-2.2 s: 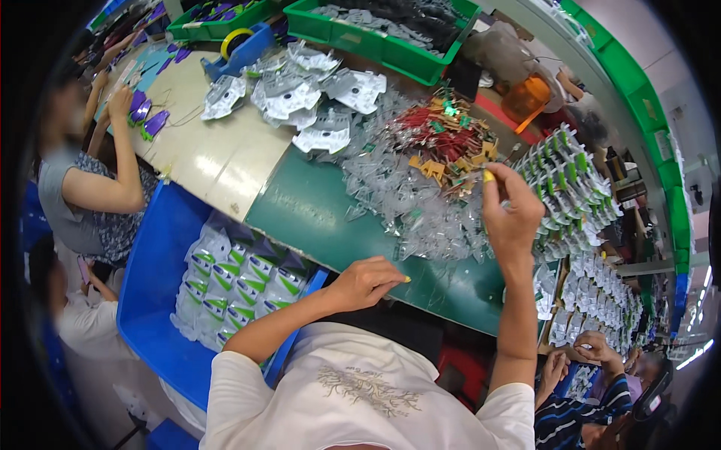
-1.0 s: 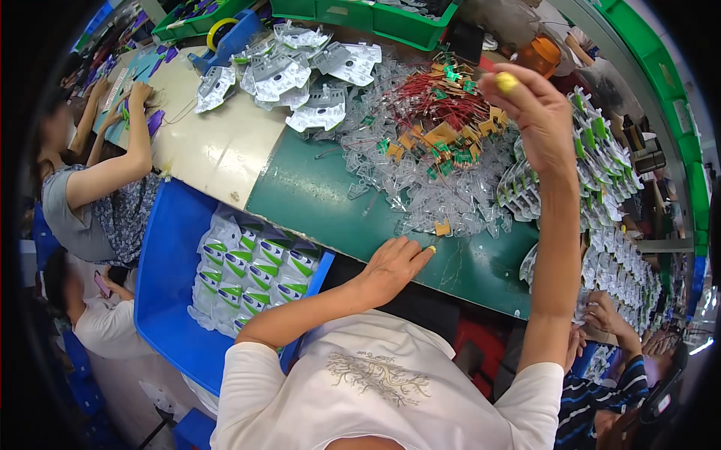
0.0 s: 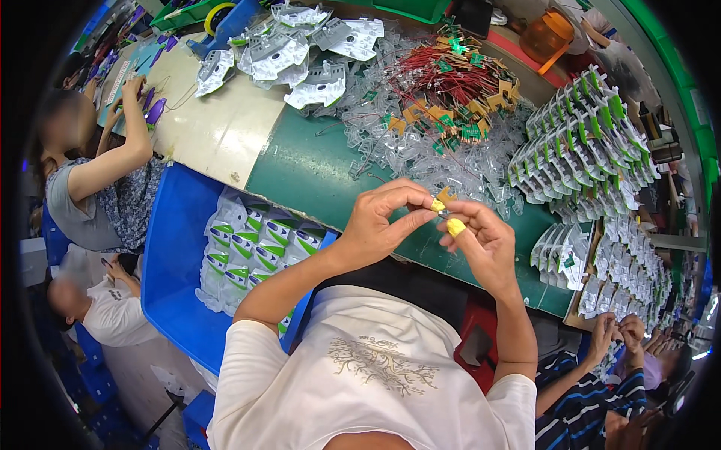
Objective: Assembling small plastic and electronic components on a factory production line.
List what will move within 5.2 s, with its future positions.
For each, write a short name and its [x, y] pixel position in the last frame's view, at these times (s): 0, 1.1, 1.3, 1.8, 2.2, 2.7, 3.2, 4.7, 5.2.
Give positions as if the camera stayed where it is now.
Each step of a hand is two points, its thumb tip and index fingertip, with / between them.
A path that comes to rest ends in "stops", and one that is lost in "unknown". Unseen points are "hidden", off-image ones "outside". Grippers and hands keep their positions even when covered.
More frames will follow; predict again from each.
white plastic housing: [318, 88] [324, 84] [331, 96] [371, 227] [365, 235] [367, 236] [370, 241] [377, 237] [389, 242]
small circuit board with wires: [445, 198] [437, 200] [440, 197] [439, 212] [439, 224] [440, 227] [440, 222] [366, 251] [376, 267]
clear plastic insert: hidden hidden hidden hidden [361, 166] [348, 170] [372, 213] [377, 209] [388, 215]
left hand: [430, 216]/[432, 207] [318, 104]/[324, 88] [323, 130]/[329, 114] [370, 262]/[372, 243] [353, 186]/[353, 175] [352, 179]/[351, 159] [351, 237]/[363, 222] [371, 236]/[390, 205] [370, 234]/[384, 203]
right hand: [453, 229]/[447, 206] [441, 210]/[440, 202] [443, 215]/[442, 209] [390, 234]/[393, 228] [391, 238]/[384, 227] [397, 240]/[385, 228] [398, 238]/[387, 227] [396, 266]/[386, 252] [422, 255]/[426, 244]

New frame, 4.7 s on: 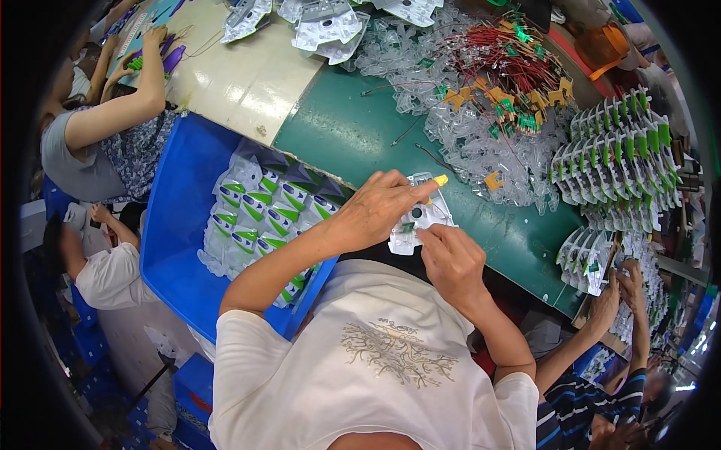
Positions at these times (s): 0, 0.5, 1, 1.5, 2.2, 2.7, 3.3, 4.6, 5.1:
white plastic housing: [420, 215] [425, 221] [600, 267] stops
white plastic housing: [246, 18] [246, 18] [246, 18] [246, 18] [246, 18] [246, 18] [246, 18] [264, 43] [410, 194]
small circuit board with wires: [407, 228] [413, 247] [598, 283] [603, 272] [603, 272] [603, 272] [603, 272] hidden hidden
small circuit board with wires: hidden hidden hidden hidden hidden [496, 187] [493, 183] [473, 205] [474, 206]
left hand: [407, 212]/[436, 183] [409, 210]/[430, 179] [437, 223]/[451, 212] [438, 223]/[449, 214] [439, 222]/[447, 217] [480, 193]/[489, 170] [476, 206]/[478, 191] [269, 70]/[265, 56] [396, 230]/[404, 213]
right hand: [431, 247]/[424, 232] [456, 238]/[463, 228] [600, 298]/[606, 296] [600, 292]/[608, 289] [548, 187]/[557, 168] [521, 219]/[529, 203] [489, 211]/[489, 202] [492, 216]/[493, 209] [428, 207]/[432, 198]

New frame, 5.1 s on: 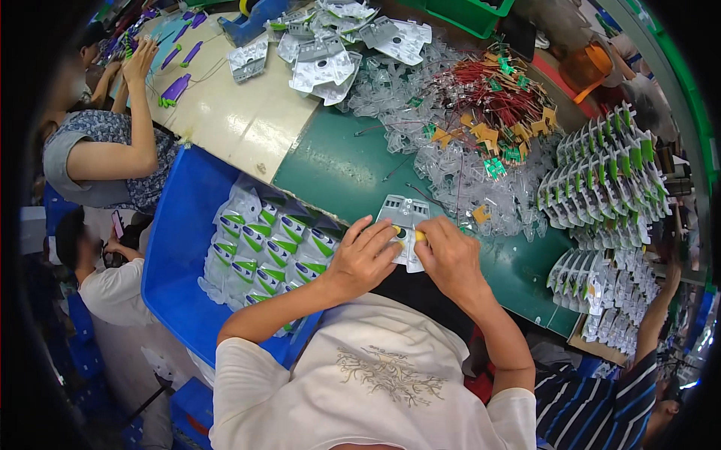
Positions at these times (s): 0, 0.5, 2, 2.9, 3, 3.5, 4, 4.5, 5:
white plastic housing: [403, 228] [398, 234] [405, 247] [407, 243] [411, 244] [411, 245] [477, 254] [589, 279] [606, 284]
small circuit board with wires: [464, 237] [465, 238] hidden [431, 285] [411, 252] [416, 229] [516, 260] [577, 280] hidden
clear plastic insert: hidden hidden [411, 216] [411, 212] [412, 212] [407, 211] [478, 220] hidden hidden
left hand: [390, 262]/[398, 247] [396, 165]/[390, 144] [391, 242]/[400, 228] [393, 240]/[422, 216] [397, 238]/[423, 212] [392, 235]/[417, 210] [381, 210]/[389, 198] [411, 233]/[419, 223] [419, 239]/[426, 233]
right hand: [420, 241]/[424, 232] [419, 240]/[414, 230] [423, 239]/[422, 232] [439, 260]/[429, 246] [438, 266]/[427, 252] [444, 266]/[445, 252] [503, 281]/[515, 274] [601, 308]/[607, 306] [471, 209]/[477, 199]

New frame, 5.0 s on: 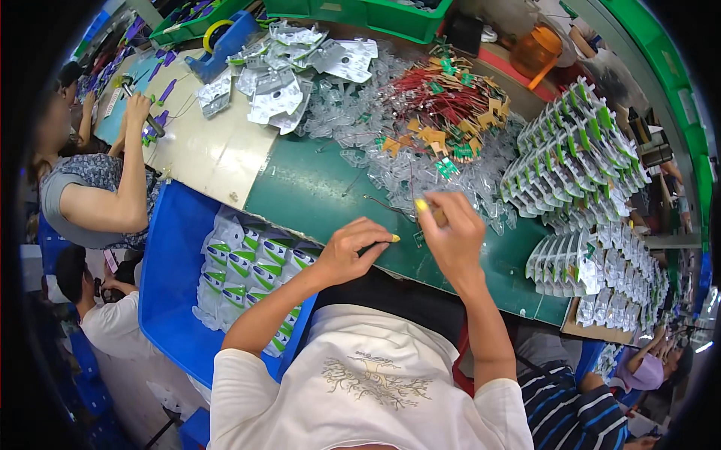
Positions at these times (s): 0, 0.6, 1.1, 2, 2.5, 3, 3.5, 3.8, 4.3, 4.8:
white plastic housing: [275, 97] [275, 97] [275, 97] [282, 101] [395, 259] [389, 264] [403, 269] [405, 267] [411, 270] [412, 267]
small circuit board with wires: [437, 215] [430, 214] [437, 215] [451, 243] hidden hidden hidden hidden hidden hidden
clear plastic insert: hidden hidden hidden hidden hidden [408, 206] [354, 230] [388, 244] [415, 243] [413, 239]
left hand: [383, 247]/[388, 240] [393, 224]/[393, 207] [403, 239]/[399, 224] [273, 126]/[277, 113] [382, 288]/[388, 273] [395, 211]/[402, 202] [356, 235]/[355, 221] [371, 259]/[377, 245] [392, 265]/[406, 254] [399, 263]/[407, 244]
right hand: [426, 210]/[430, 200] [420, 232]/[420, 226] [415, 241]/[413, 233] [449, 256]/[449, 251] [412, 268]/[413, 260] [412, 273]/[406, 261] [427, 274]/[416, 260] [429, 271]/[417, 257] [428, 266]/[420, 258] [424, 277]/[429, 262]

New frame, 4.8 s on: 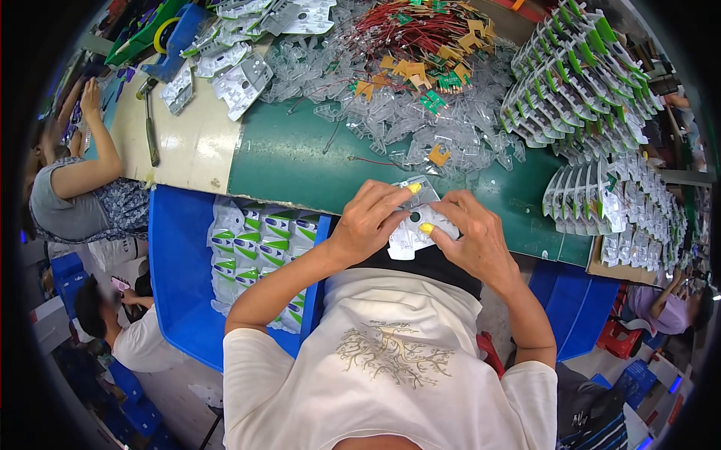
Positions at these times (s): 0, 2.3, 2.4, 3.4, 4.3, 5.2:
white plastic housing: [417, 218] [617, 191] [619, 191] [615, 188] [631, 143] hidden
short stack of white and green housings: [580, 198] [580, 198] [580, 198] [593, 200] [613, 159] [625, 168]
left hand: [405, 215]/[409, 193] [410, 215]/[418, 199] [408, 216]/[416, 200] [404, 212]/[412, 201] [404, 212]/[412, 204] [401, 236]/[404, 229]
right hand: [434, 227]/[437, 210] [626, 226]/[629, 220] [630, 230]/[630, 224] [570, 226]/[564, 221] [586, 178]/[582, 172] [385, 172]/[385, 166]

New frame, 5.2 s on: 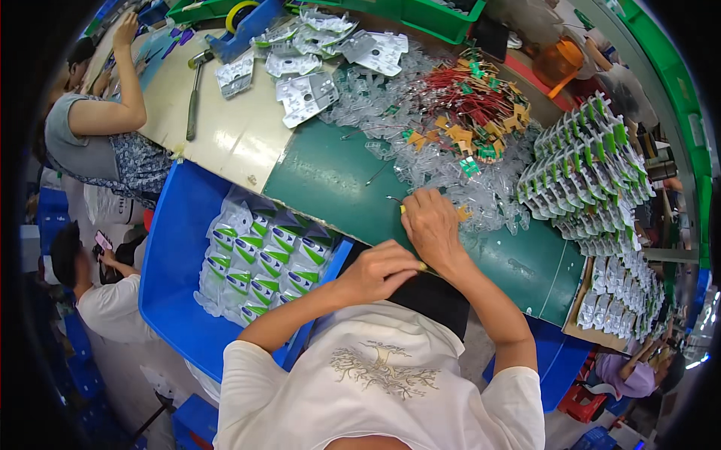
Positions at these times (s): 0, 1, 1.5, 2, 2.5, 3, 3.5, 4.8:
white plastic housing: [306, 98] [306, 98] [306, 98] [306, 98] [393, 224] [430, 248] [426, 261] [437, 270]
small circuit board with wires: [461, 213] [429, 231] [467, 231] [471, 228] [470, 238] hidden hidden hidden
clear plastic insert: hidden hidden hidden hidden hidden hidden [443, 199] [442, 243]
left hand: [411, 273]/[417, 267] [404, 233]/[406, 219] [417, 242]/[415, 227] [343, 149]/[332, 115] [375, 250]/[380, 239] [411, 280]/[417, 264] [440, 208]/[444, 191] [421, 263]/[434, 250]
right hand: [408, 214]/[410, 209] [427, 242]/[422, 226] [428, 246]/[427, 238] [479, 226]/[478, 219] [474, 255]/[474, 248] [436, 258]/[441, 253] [443, 269]/[437, 256] [451, 264]/[449, 257]

